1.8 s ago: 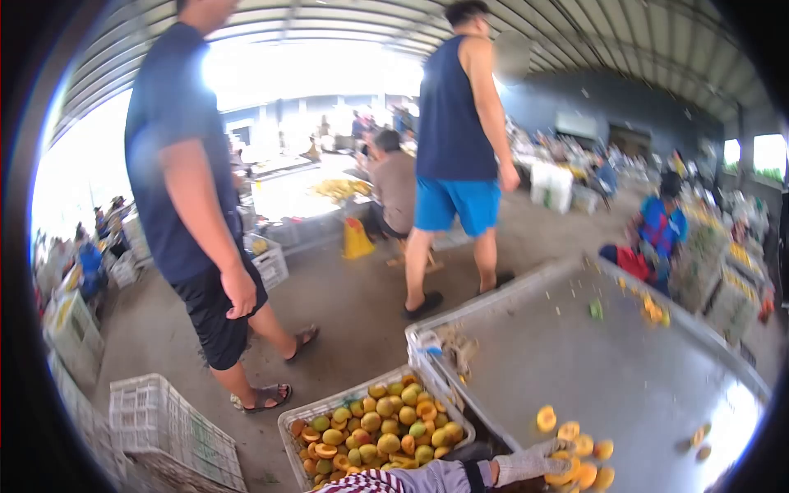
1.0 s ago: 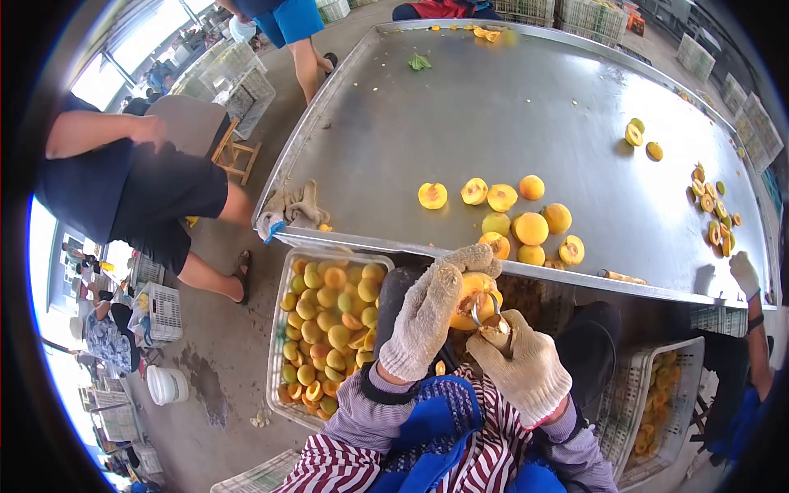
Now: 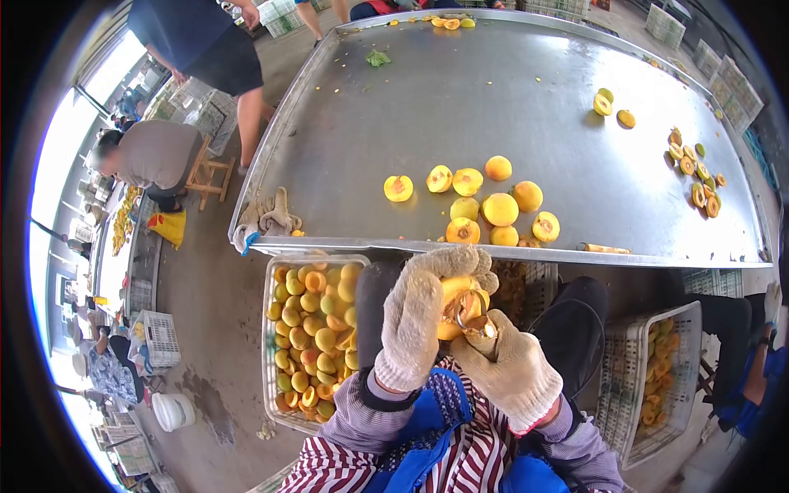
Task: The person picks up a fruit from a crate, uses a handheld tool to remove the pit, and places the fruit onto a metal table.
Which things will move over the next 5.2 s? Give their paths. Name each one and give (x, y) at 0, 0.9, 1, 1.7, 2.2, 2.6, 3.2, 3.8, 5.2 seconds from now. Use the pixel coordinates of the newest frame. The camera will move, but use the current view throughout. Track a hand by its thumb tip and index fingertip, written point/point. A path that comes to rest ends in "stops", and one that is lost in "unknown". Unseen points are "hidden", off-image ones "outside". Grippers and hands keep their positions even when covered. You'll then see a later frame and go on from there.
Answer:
pitting tool with metal loop and wooden handle: (477, 324) (536, 299) (525, 306) (482, 340) (493, 349) (513, 356) (510, 356) (495, 334) (462, 319)
yellow peach half: (461, 307) (472, 323) (465, 313) (466, 323) (497, 321) (504, 328) (515, 339) (470, 299) hidden
orange-yellow peach half: (462, 232) (462, 232) (462, 232) (462, 232) (462, 232) (462, 232) (462, 232) (462, 232) (477, 225)
left hand: (425, 282)/(463, 258) (482, 329)/(476, 273) (468, 312)/(467, 274) (439, 327)/(456, 281) (497, 305)/(502, 287) (521, 312)/(528, 291) (508, 303)/(545, 308) (454, 253)/(482, 263) (485, 225)/(466, 209)
right hand: (452, 347)/(473, 336) (503, 317)/(507, 312) (491, 330)/(498, 323) (454, 357)/(474, 341) (465, 376)/(467, 380) (488, 378)/(491, 392) (515, 383)/(502, 401) (498, 375)/(495, 388) (445, 345)/(456, 343)

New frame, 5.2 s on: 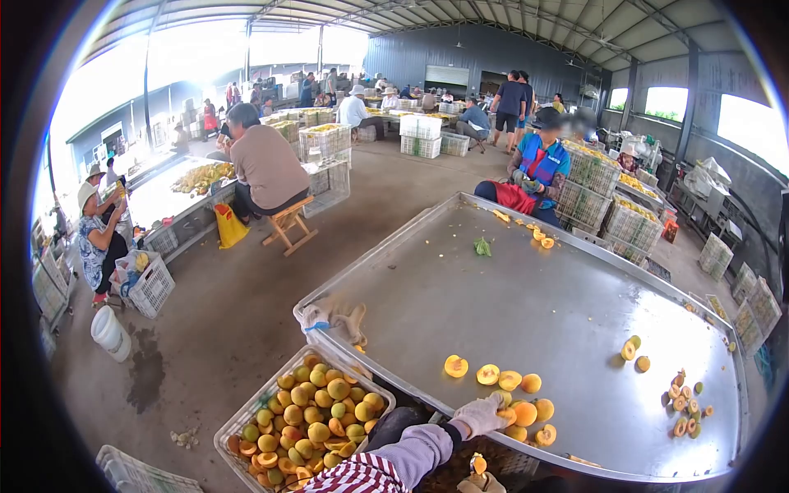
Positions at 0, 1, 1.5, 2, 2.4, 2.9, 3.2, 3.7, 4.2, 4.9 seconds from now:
pitting tool with metal loop and wooden handle: (478, 468) (500, 462) (503, 467) (503, 474) (496, 475) (496, 482) (498, 491) outside (487, 492) hidden
orange-yellow peach half: (504, 417) (489, 446) (500, 452) (500, 458) (496, 459) (499, 464) (506, 478) (504, 492) hidden hidden
left hand: (510, 419)/(501, 403) (494, 421)/(511, 420) (515, 424)/(527, 427) (506, 452)/(520, 432) (495, 445)/(517, 431) (517, 437)/(529, 443) (533, 457)/(534, 461) (524, 477)/(541, 478) (351, 432)/(345, 427) (456, 475)/(461, 471)
right hand: (459, 480)/(466, 482) (480, 471)/(497, 467) (481, 472)/(484, 467) (481, 480)/(479, 472) (478, 483)/(489, 470) (474, 484)/(473, 476) outside outside outside outside/(455, 492)

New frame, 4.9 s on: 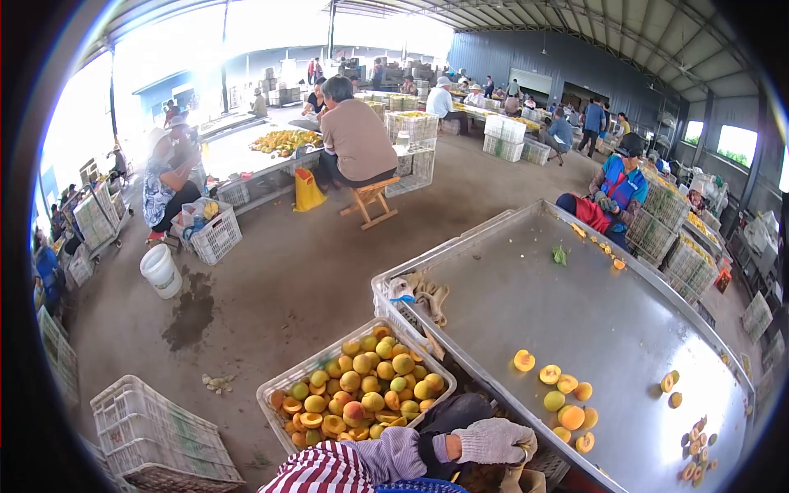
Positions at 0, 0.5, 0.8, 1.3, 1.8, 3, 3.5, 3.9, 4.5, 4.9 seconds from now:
pitting tool with metal loop and wooden handle: hidden hidden hidden (544, 446) (545, 456) hidden hidden hidden (539, 471) (511, 482)
yellow peach half: (524, 360) (527, 381) (529, 393) (531, 415) (509, 447) hidden hidden hidden (516, 463) (491, 447)

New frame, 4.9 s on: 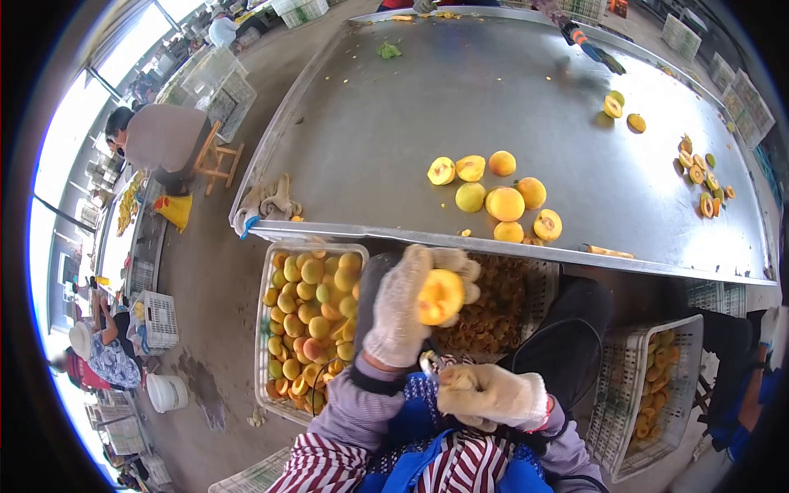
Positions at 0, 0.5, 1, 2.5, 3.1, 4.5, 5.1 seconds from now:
pitting tool with metal loop and wooden handle: (439, 371) (483, 331) (526, 299) (518, 326) (522, 349) (464, 307) (475, 313)
greenish-yellow peach half: (470, 197) (470, 197) (483, 198) (523, 291) (503, 307) hidden hidden
large yellow peach half: hidden hidden (512, 197) (512, 197) (512, 197) (468, 219) (417, 259)
left hand: (410, 249)/(451, 261) (418, 231)/(410, 208) (489, 182)/(489, 181) (530, 260)/(533, 247) (550, 312)/(559, 287) (477, 227)/(474, 197) (432, 244)/(439, 211)
right hand: (437, 404)/(431, 396) (473, 354)/(472, 356) (509, 317)/(507, 316) (495, 342)/(492, 357) (522, 364)/(505, 391) (453, 333)/(464, 342) (452, 329)/(460, 328)

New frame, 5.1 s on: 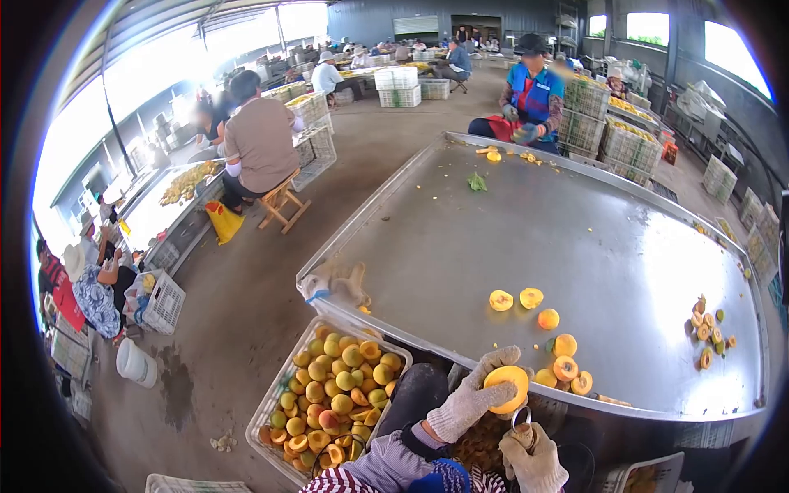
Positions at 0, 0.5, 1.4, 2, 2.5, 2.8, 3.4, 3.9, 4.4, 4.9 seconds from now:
pitting tool with metal loop and wooden handle: (523, 428) (521, 427) (531, 445) (538, 445) (532, 438) (560, 437) (570, 429) (571, 440) (571, 446) (579, 449)
large yellow peach half: (505, 388) (523, 405) (560, 426) (547, 412) hidden hidden hidden hidden hidden hidden
large orange-yellow peach half: (565, 367) (565, 367) (565, 367) (565, 367) (565, 367) (568, 376) (580, 407) (591, 416) (595, 425) (593, 436)
left hand: (513, 380)/(516, 358) (508, 384)/(528, 378) (559, 411)/(568, 408) (540, 379)/(551, 385) (535, 385)/(537, 368) (578, 371)/(570, 351) (587, 392)/(590, 387) (596, 409)/(596, 391) (601, 418)/(605, 400) (604, 420)/(603, 413)
right hand: (505, 436)/(509, 436) (502, 441)/(516, 434) (522, 453)/(512, 467) (541, 464)/(525, 480) (523, 448)/(524, 448) (548, 444)/(542, 448) (557, 437)/(561, 432) (553, 444)/(547, 440) (558, 449)/(547, 452) (569, 451)/(558, 468)

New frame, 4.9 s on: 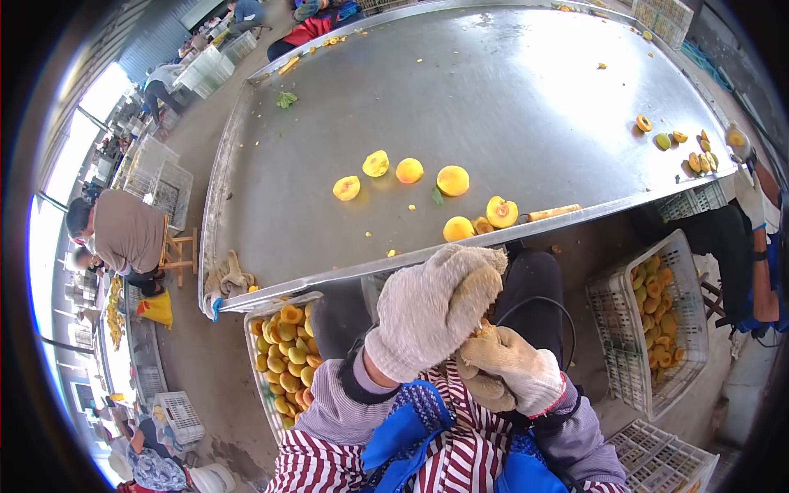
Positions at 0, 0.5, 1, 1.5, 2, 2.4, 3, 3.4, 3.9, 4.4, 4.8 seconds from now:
pitting tool with metal loop and wooden handle: (482, 330) (472, 351) (436, 365) (444, 344) (489, 284) (475, 296) (468, 347) (436, 366) (492, 322) (571, 262) (507, 292)
large orange-yellow peach half: (473, 315) (476, 337) (297, 324) hidden hidden hidden hidden hidden hidden hidden hidden
orange-yellow peach half: (457, 229) (457, 229) (457, 229) (450, 227) (443, 225) (459, 270) (471, 314) (396, 288) hidden hidden hidden
yellow peach half: (501, 212) (501, 212) (501, 212) (501, 212) (501, 212) (501, 212) (501, 212) (501, 212) (501, 212) (499, 243) (499, 278)
left hand: (486, 279)/(488, 264) (464, 327)/(492, 295) (290, 306)/(295, 300) (460, 231)/(463, 223) (441, 212)/(449, 206) (442, 249)/(466, 237) (462, 295)/(477, 281) (354, 244)/(401, 262) (494, 209)/(478, 189) (521, 223)/(512, 207) (500, 264)/(503, 244)
right hand: (461, 344)/(466, 369) (483, 368)/(472, 390) (434, 398)/(442, 405) (431, 374)/(440, 378) (464, 308)/(472, 310) (453, 316)/(463, 303) (455, 366)/(461, 382) (445, 401)/(449, 403) (480, 354)/(478, 353) (531, 283)/(541, 260) (483, 316)/(494, 289)

